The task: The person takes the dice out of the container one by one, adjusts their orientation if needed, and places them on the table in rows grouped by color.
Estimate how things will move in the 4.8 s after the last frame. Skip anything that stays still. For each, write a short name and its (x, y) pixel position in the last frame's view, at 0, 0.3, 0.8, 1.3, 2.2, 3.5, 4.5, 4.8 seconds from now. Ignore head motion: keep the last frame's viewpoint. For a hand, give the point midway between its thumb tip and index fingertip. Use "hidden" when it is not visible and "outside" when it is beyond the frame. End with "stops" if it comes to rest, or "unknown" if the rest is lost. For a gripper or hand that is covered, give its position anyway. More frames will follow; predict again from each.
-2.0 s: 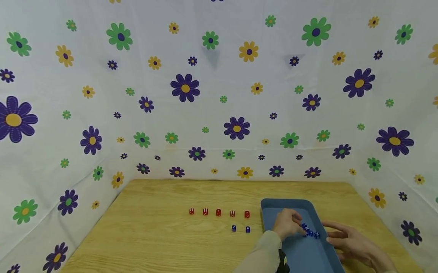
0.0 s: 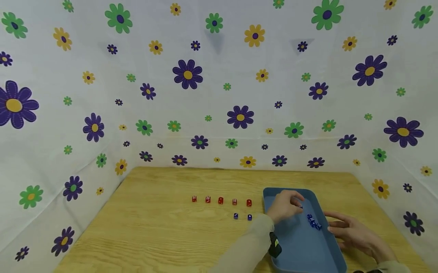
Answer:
small blue die: (301, 207) (294, 202) (270, 194) (256, 194) (218, 205) (222, 214) hidden hidden
left hand: (291, 201) (285, 196) (264, 190) (251, 188) (216, 199) (220, 208) (249, 194) (267, 192)

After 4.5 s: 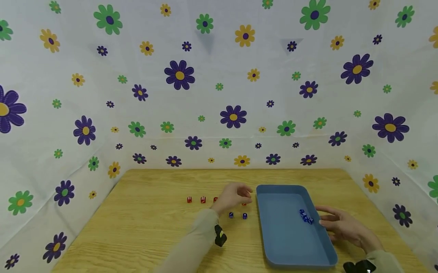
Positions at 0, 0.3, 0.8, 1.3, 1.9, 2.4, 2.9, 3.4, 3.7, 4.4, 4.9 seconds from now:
small blue die: (302, 212) (302, 212) (302, 212) (302, 212) (302, 212) (302, 213) (301, 215) (302, 215) (299, 208) (297, 192) (284, 191)
left hand: (244, 193) (261, 191) (274, 191) (284, 195) (292, 204) (291, 207) (291, 208) (291, 208) (290, 204) (288, 189) (276, 186)

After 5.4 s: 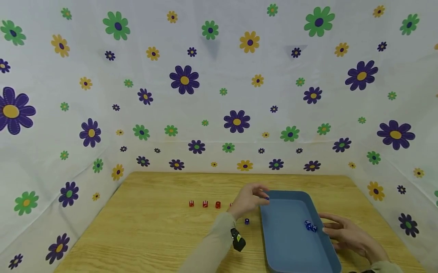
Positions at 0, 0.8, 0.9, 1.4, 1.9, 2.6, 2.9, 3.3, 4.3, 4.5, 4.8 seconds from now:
small blue die: (268, 198) (236, 200) (234, 201) (222, 205) (211, 212) (208, 216) stops
left hand: (260, 193) (231, 195) (229, 195) (217, 199) (208, 207) (206, 211) (207, 211) (207, 212) (220, 198) (230, 197) (242, 195)

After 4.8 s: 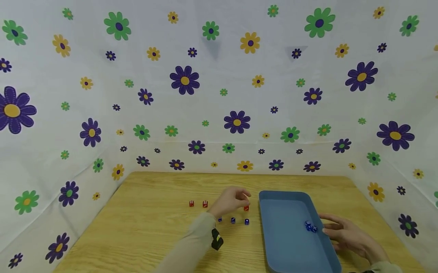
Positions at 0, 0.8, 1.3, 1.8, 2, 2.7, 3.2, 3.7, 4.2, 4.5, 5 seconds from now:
blue die with white dots: (308, 223) (308, 223) (308, 223) (308, 223) (308, 223) (307, 224) (305, 226) (305, 225) (300, 217) (299, 210) (289, 200)
left hand: (242, 195) (274, 194) (293, 199) (295, 210) (295, 214) (296, 217) (295, 219) (295, 220) (290, 211) (290, 205) (280, 197)

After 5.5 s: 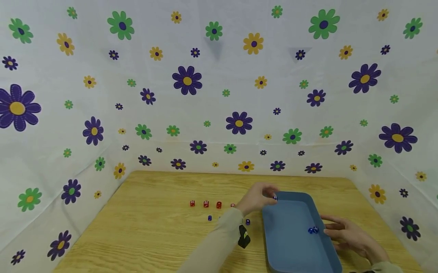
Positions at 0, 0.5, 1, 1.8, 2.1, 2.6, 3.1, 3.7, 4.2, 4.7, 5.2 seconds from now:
blue die with white dots: (275, 196) (259, 195) (235, 202) (205, 207) (200, 210) (197, 218) stops
left hand: (268, 193) (253, 191) (230, 196) (202, 201) (198, 205) (195, 212) (194, 212) (194, 210) (209, 200) (236, 191) (257, 192)

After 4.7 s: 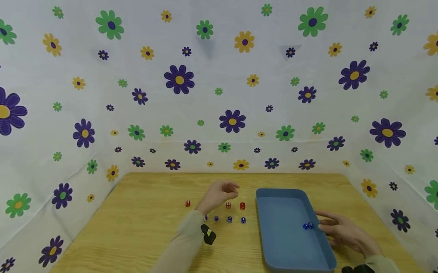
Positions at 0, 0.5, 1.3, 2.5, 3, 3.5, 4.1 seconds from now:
blue die with white dots: (306, 226) (306, 226) (306, 226) (306, 227) (305, 225) (298, 216) (284, 203)
left hand: (232, 188) (252, 188) (287, 200) (296, 220) (294, 219) (289, 210) (277, 200)

